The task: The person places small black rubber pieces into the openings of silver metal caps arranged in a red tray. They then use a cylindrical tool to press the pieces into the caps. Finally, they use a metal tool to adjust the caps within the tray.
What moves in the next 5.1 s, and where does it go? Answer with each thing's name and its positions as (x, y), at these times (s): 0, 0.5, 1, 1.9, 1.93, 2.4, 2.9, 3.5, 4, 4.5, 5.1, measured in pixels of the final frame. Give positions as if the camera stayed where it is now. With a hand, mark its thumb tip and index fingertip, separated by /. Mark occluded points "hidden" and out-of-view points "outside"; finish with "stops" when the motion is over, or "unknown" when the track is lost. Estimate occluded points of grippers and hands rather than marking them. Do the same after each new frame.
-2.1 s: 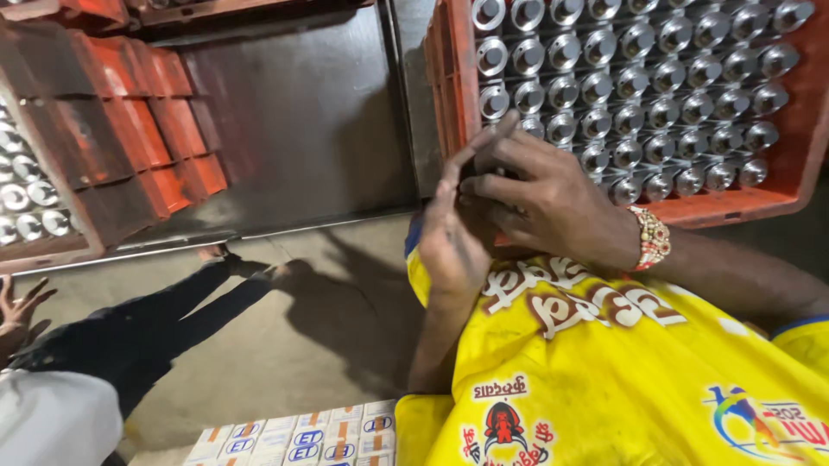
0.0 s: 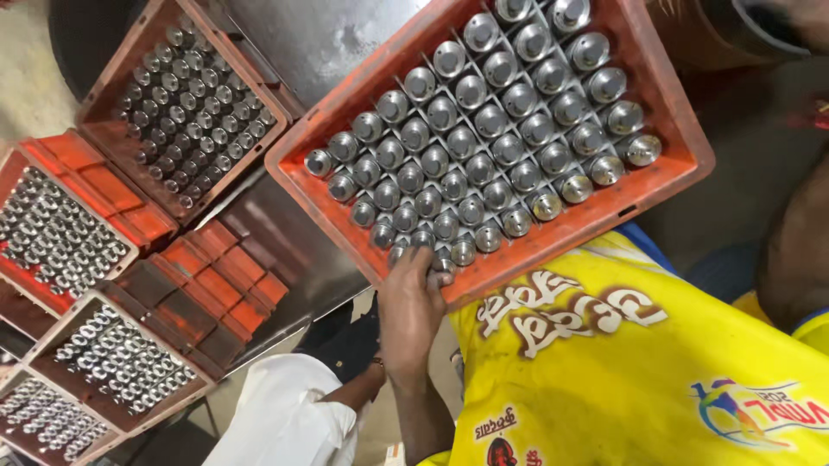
handful of small black rubber pieces: hidden hidden outside (415, 270) (409, 273) (401, 244) stops
left hand: (436, 274)/(432, 262) (443, 269)/(425, 268) (437, 259)/(425, 265) (393, 225)/(415, 185) (392, 222)/(413, 187) (377, 228)/(395, 219) (379, 231)/(398, 226) (376, 231)/(396, 214) (378, 231)/(395, 220) (376, 231)/(392, 220) (381, 230)/(399, 207)

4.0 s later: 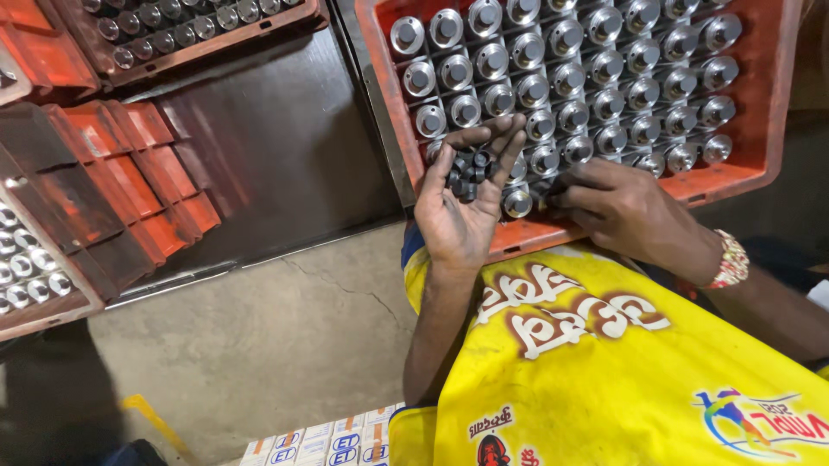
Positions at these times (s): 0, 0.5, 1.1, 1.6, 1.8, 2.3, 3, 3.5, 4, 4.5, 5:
handful of small black rubber pieces: (469, 172) (467, 172) (469, 175) (471, 175) (472, 174) (473, 174) (479, 175) (478, 174) (489, 176) stops
left hand: (446, 148)/(479, 138) (446, 146)/(477, 137) (447, 148)/(484, 126) (450, 150)/(487, 138) (450, 150)/(487, 140) (456, 148)/(499, 116) (462, 152)/(500, 136) (462, 150)/(498, 139) (476, 152)/(518, 135) (485, 153)/(529, 129) (487, 152)/(531, 137)
right hand: (577, 221)/(571, 204) (576, 259)/(578, 233) (528, 187)/(513, 176) (606, 193)/(597, 178) (599, 205)/(598, 187) (510, 201)/(502, 172) (632, 180)/(641, 165) (633, 197)/(630, 184) (608, 156)/(624, 129) (611, 157)/(612, 133) (669, 173)/(661, 156)

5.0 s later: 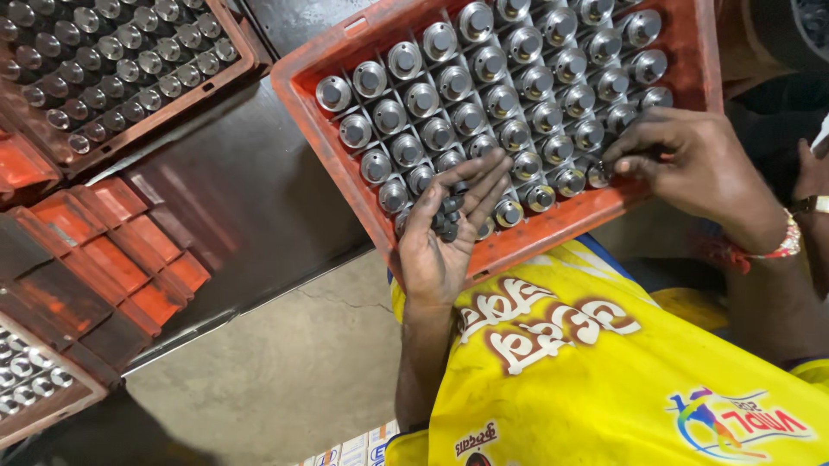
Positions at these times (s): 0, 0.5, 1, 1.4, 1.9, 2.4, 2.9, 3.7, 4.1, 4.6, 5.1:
handful of small black rubber pieces: (447, 214) (449, 211) (451, 220) (464, 223) (462, 223) (458, 222) (459, 223) (450, 225) (449, 223) (482, 206) (779, 55)
left hand: (435, 189)/(476, 166) (435, 189)/(476, 165) (434, 191)/(472, 160) (448, 193)/(484, 161) (452, 192)/(496, 162) (447, 194)/(489, 163) (438, 186)/(490, 155) (436, 197)/(482, 172) (435, 198)/(478, 175) (462, 184)/(504, 160) (792, 128)/(810, 89)
right hand: (622, 168)/(611, 153) (626, 165)/(619, 156) (487, 203)/(479, 178) (508, 213)/(503, 185) (638, 172)/(655, 162) (647, 171)/(654, 158) (496, 235)/(491, 209) (686, 156)/(684, 140) (679, 182)/(674, 157) (605, 150)/(600, 116) outside

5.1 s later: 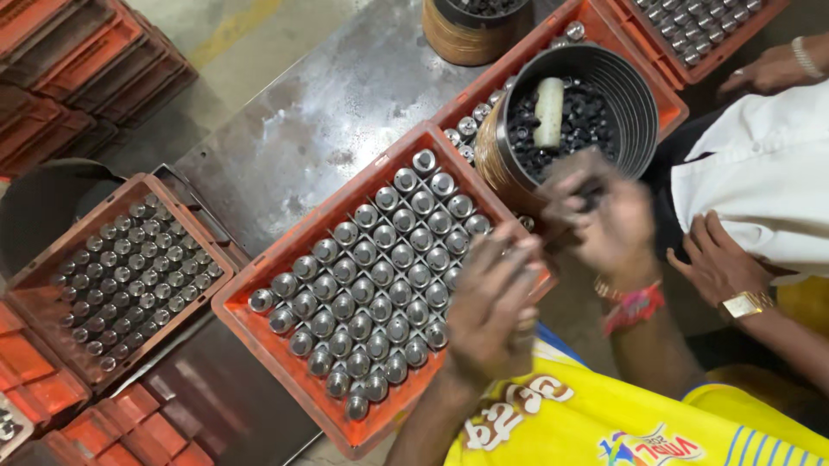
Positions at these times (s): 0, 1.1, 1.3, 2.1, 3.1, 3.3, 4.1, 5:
cream cylindrical pressing tool: (549, 113) (559, 125) (589, 112) (227, 300) (357, 225) (348, 218) (439, 178) (472, 152)
left hand: (512, 292)/(523, 260) (332, 389)/(305, 383) (335, 394)/(308, 384) (318, 403)/(277, 392) (327, 398)/(296, 385) (328, 398)/(295, 386) (332, 394)/(301, 383) (338, 390)/(304, 379)
right hand: (623, 180)/(614, 178) (556, 148)/(568, 105) (575, 139)/(592, 103) (217, 327)/(177, 295) (309, 266)/(296, 244) (313, 273)/(289, 242) (367, 230)/(357, 195) (409, 173)/(401, 144)

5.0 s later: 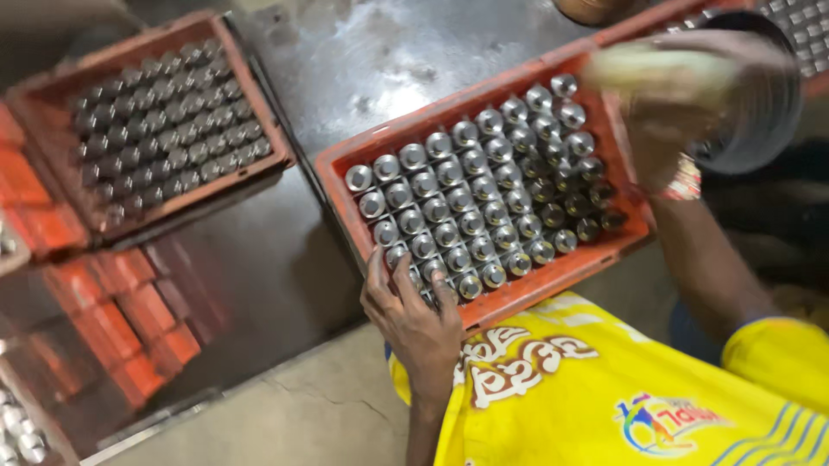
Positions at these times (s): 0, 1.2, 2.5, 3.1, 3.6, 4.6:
cream cylindrical pressing tool: (661, 73) (614, 97) (470, 176) (409, 211) (456, 193) (502, 197)
left hand: (437, 275)/(407, 255) (435, 275)/(407, 255) (438, 275)/(410, 253) (419, 285)/(369, 261) (410, 299)/(359, 274) (425, 281)/(378, 260)
right hand: (578, 79)/(590, 44) (595, 95)/(612, 81) (471, 182)/(479, 160) (405, 207)/(409, 188) (395, 206)/(395, 181) (488, 203)/(494, 170)

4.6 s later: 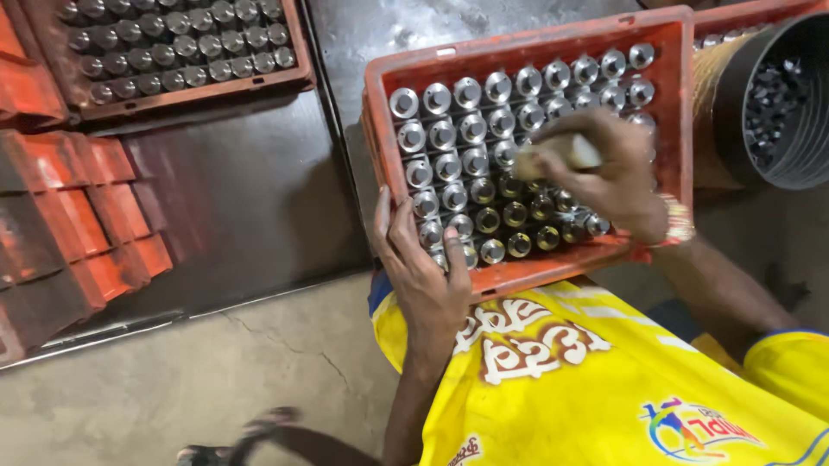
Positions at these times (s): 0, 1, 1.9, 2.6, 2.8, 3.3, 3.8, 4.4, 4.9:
cream cylindrical pressing tool: (558, 157) (778, 127) (791, 138) (738, 172) (747, 165) (657, 172) (595, 190) (557, 195) (562, 208)
left hand: (450, 231)/(405, 197) (448, 232)/(415, 200) (448, 231)/(416, 199) (446, 232)/(416, 201) (449, 229)/(418, 199) (451, 228)/(419, 199) (453, 228)/(421, 201) (432, 225)/(399, 191) (374, 249)/(384, 196)
right hand: (541, 160)/(558, 124) (678, 128)/(713, 93) (708, 134)/(741, 102) (675, 171)/(701, 141) (647, 170)/(669, 141) (643, 176)/(669, 150) (583, 202)/(592, 174) (557, 192)/(555, 166) (505, 210)/(500, 179)

